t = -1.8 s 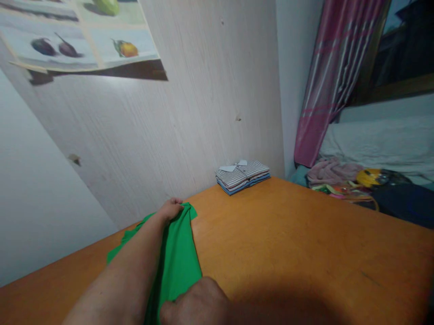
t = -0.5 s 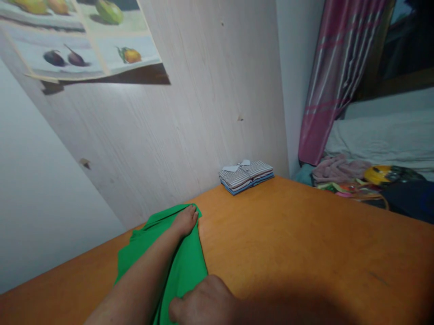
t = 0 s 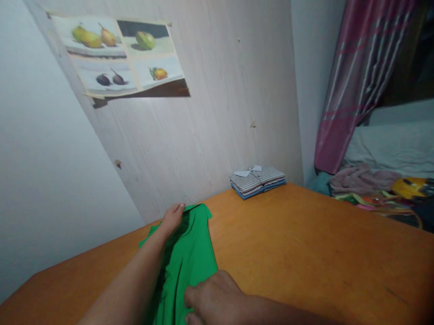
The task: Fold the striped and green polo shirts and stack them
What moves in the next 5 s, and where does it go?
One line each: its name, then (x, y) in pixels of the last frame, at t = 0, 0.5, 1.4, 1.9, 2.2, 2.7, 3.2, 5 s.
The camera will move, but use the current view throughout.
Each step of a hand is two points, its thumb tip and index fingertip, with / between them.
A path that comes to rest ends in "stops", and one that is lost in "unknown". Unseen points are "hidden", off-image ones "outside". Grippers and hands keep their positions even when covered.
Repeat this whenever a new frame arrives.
green polo shirt: (184, 264) (168, 304) (181, 324) (186, 322) (185, 315) (190, 300) (193, 296) (184, 295)
left hand: (183, 205)/(187, 208) (132, 268)/(134, 270) (141, 303)/(147, 304) (147, 302)/(153, 298) (156, 299)/(157, 300) stops
right hand: outside/(195, 315) (194, 321)/(196, 314) (207, 269)/(218, 263) (213, 260)/(219, 261) (215, 254)/(222, 255) (208, 237)/(217, 236) (208, 229)/(219, 229) unknown

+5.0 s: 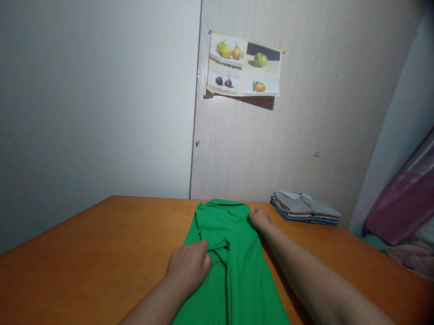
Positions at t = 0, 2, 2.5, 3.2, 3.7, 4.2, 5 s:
green polo shirt: (229, 266) (228, 279) (229, 289) (225, 300) (225, 288) (230, 320) outside
left hand: (206, 254)/(204, 258) (201, 251)/(200, 252) (218, 263)/(220, 262) (226, 262)/(231, 250) (232, 264)/(231, 246) (232, 262)/(227, 243) outside

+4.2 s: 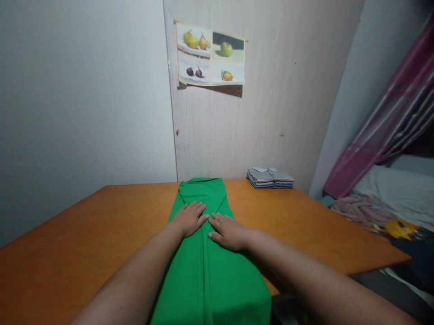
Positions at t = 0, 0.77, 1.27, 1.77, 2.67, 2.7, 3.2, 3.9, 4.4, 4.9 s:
green polo shirt: (207, 247) (209, 268) (206, 274) (213, 261) (207, 249) (207, 249) (210, 250) (210, 243) (211, 238) (211, 238)
left hand: (209, 216)/(207, 207) (201, 247)/(201, 249) (199, 232)/(199, 233) unknown
right hand: (208, 237)/(207, 220) outside/(219, 322) (233, 310)/(237, 309) (231, 323)/(230, 322) (224, 250)/(220, 243) (224, 250)/(220, 240) (235, 234)/(237, 231) (223, 220)/(224, 217) (222, 226)/(225, 213) (220, 214)/(224, 205)

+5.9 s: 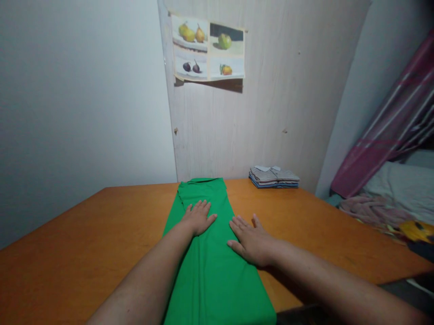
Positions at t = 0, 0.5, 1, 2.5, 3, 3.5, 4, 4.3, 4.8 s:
green polo shirt: (209, 247) (214, 260) (205, 273) (208, 291) (207, 279) (208, 297) outside outside (203, 307)
left hand: (216, 216)/(210, 205) (218, 243)/(218, 230) (211, 272)/(212, 248) outside outside outside outside outside outside
right hand: (227, 244)/(228, 225) (236, 288)/(230, 251) (238, 318)/(229, 275) outside outside outside outside outside (285, 311)/(271, 299)

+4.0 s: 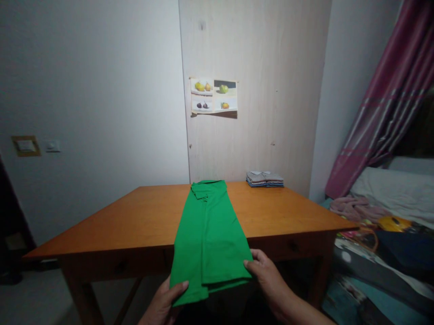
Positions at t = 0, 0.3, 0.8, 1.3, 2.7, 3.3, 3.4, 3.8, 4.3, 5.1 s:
green polo shirt: (211, 240) (210, 238) (207, 219) (208, 212) (209, 214) (208, 212) (209, 212) (208, 211) (207, 208) (208, 212)
left hand: (188, 281)/(194, 270) (179, 272)/(175, 253) (174, 242)/(177, 241) (186, 208)/(182, 215) (201, 222)/(201, 214) (187, 243)/(188, 222) (185, 242)/(188, 222) (181, 236)/(187, 229) (177, 222)/(175, 230) (191, 207)/(188, 205)
right hand: (246, 261)/(243, 256) (249, 255)/(243, 252) (243, 221)/(241, 226) (231, 205)/(233, 209) (221, 222)/(221, 212) (232, 232)/(231, 214) (232, 235)/(229, 217) (239, 231)/(231, 225) (246, 220)/(245, 225) (229, 205)/(228, 199)

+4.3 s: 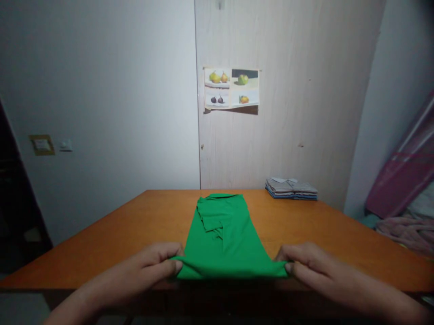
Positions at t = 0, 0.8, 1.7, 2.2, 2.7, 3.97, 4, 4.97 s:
left hand: (182, 263)/(178, 275) (201, 224)/(198, 219) (193, 234)/(189, 218) (193, 236)/(194, 222) (197, 231)/(199, 221) (217, 229)/(218, 227) stops
right hand: (288, 266)/(285, 273) (250, 224)/(247, 213) (255, 234)/(255, 216) (258, 238)/(254, 219) (252, 232)/(250, 221) (231, 240)/(233, 226) (232, 241)/(233, 226) (235, 200)/(234, 201)

